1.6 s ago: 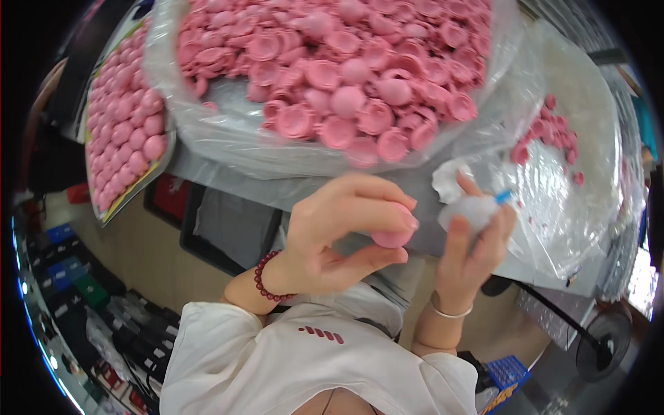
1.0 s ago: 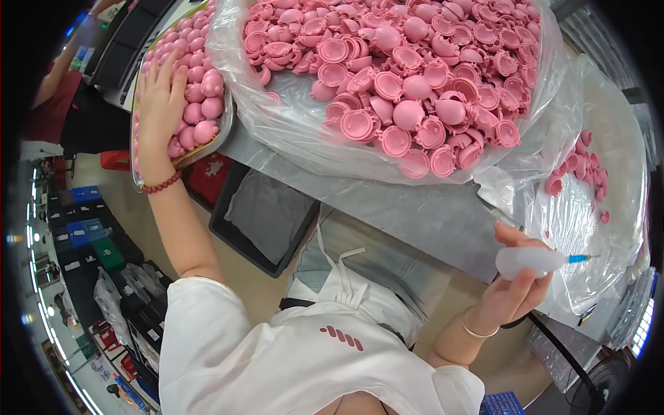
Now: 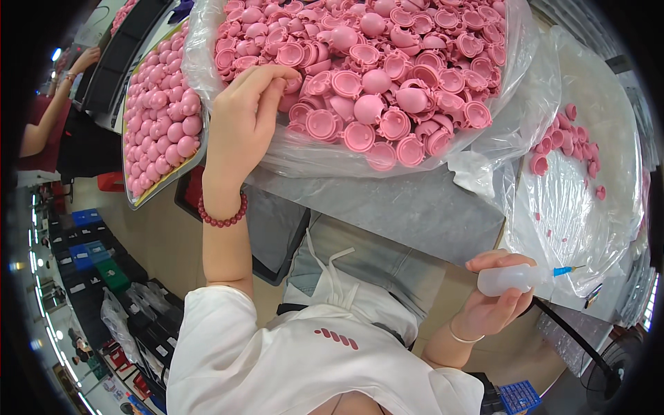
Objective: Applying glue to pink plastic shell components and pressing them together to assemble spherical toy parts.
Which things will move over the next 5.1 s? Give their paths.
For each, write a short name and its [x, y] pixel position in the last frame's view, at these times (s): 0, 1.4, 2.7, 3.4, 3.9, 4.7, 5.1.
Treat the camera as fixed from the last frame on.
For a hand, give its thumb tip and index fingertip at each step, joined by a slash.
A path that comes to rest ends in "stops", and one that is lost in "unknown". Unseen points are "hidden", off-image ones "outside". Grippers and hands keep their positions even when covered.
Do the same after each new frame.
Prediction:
glue bottle with blue nozzle: [513, 279] [497, 320] [487, 319] [591, 296] [588, 290] stops
pink half shell with tabs: [292, 85] [440, 246] [431, 243] [434, 242] [453, 279] [441, 256] [448, 257]
pink shell cap: [538, 164] [538, 164] [538, 164] [538, 164] [540, 164] [457, 259] [454, 257]
left hand: [281, 82]/[289, 73] [426, 271]/[435, 219] [416, 266]/[427, 227] [421, 270]/[437, 224] [440, 311]/[455, 259] [429, 279]/[444, 235] [439, 282]/[454, 237]
right hand: [522, 291]/[505, 261] [491, 367]/[503, 284] [482, 343]/[493, 281] [585, 291]/[591, 297] [535, 168]/[546, 139] [454, 263]/[473, 246] [451, 261]/[471, 249]

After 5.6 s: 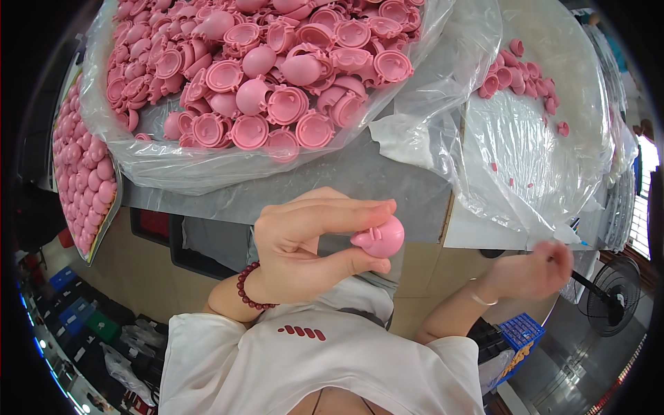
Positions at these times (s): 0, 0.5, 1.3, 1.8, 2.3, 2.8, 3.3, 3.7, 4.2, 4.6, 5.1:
glue bottle with blue nozzle: [563, 236] [572, 235] [413, 199] [451, 259] [433, 274] [426, 197] [449, 187] [461, 218] [461, 259] [441, 281] [491, 290]
white wiping tissue: [403, 140] [403, 140] [388, 150] [378, 234] [367, 230] [369, 153] stops
pink half shell with tabs: [378, 237] [320, 220] [315, 220] [352, 235] [349, 226] [311, 235] hidden hidden hidden hidden hidden
pink shell cap: [385, 237] [316, 224] [312, 223] [355, 239] [351, 229] [295, 244] hidden hidden hidden hidden hidden
pink half shell with tabs: hidden hidden hidden hidden hidden hidden hidden hidden [263, 199] [379, 253] [378, 237]
left hand: [376, 262]/[383, 214] [275, 238]/[340, 185] [326, 260]/[297, 190] [354, 254]/[354, 216] [346, 239]/[344, 209] [334, 266]/[313, 217] [89, 138]/[85, 126] [80, 95]/[71, 78] [271, 216]/[259, 182] [391, 301]/[394, 221] [373, 282]/[374, 208]
right hand: [552, 239]/[563, 249] [572, 222]/[572, 225] [382, 206]/[405, 182] [464, 311]/[434, 236] [398, 296]/[410, 252] [391, 191]/[418, 178] [425, 189]/[428, 165] [448, 229]/[447, 187] [468, 285]/[436, 244] [431, 312]/[428, 262] [484, 333]/[497, 252]

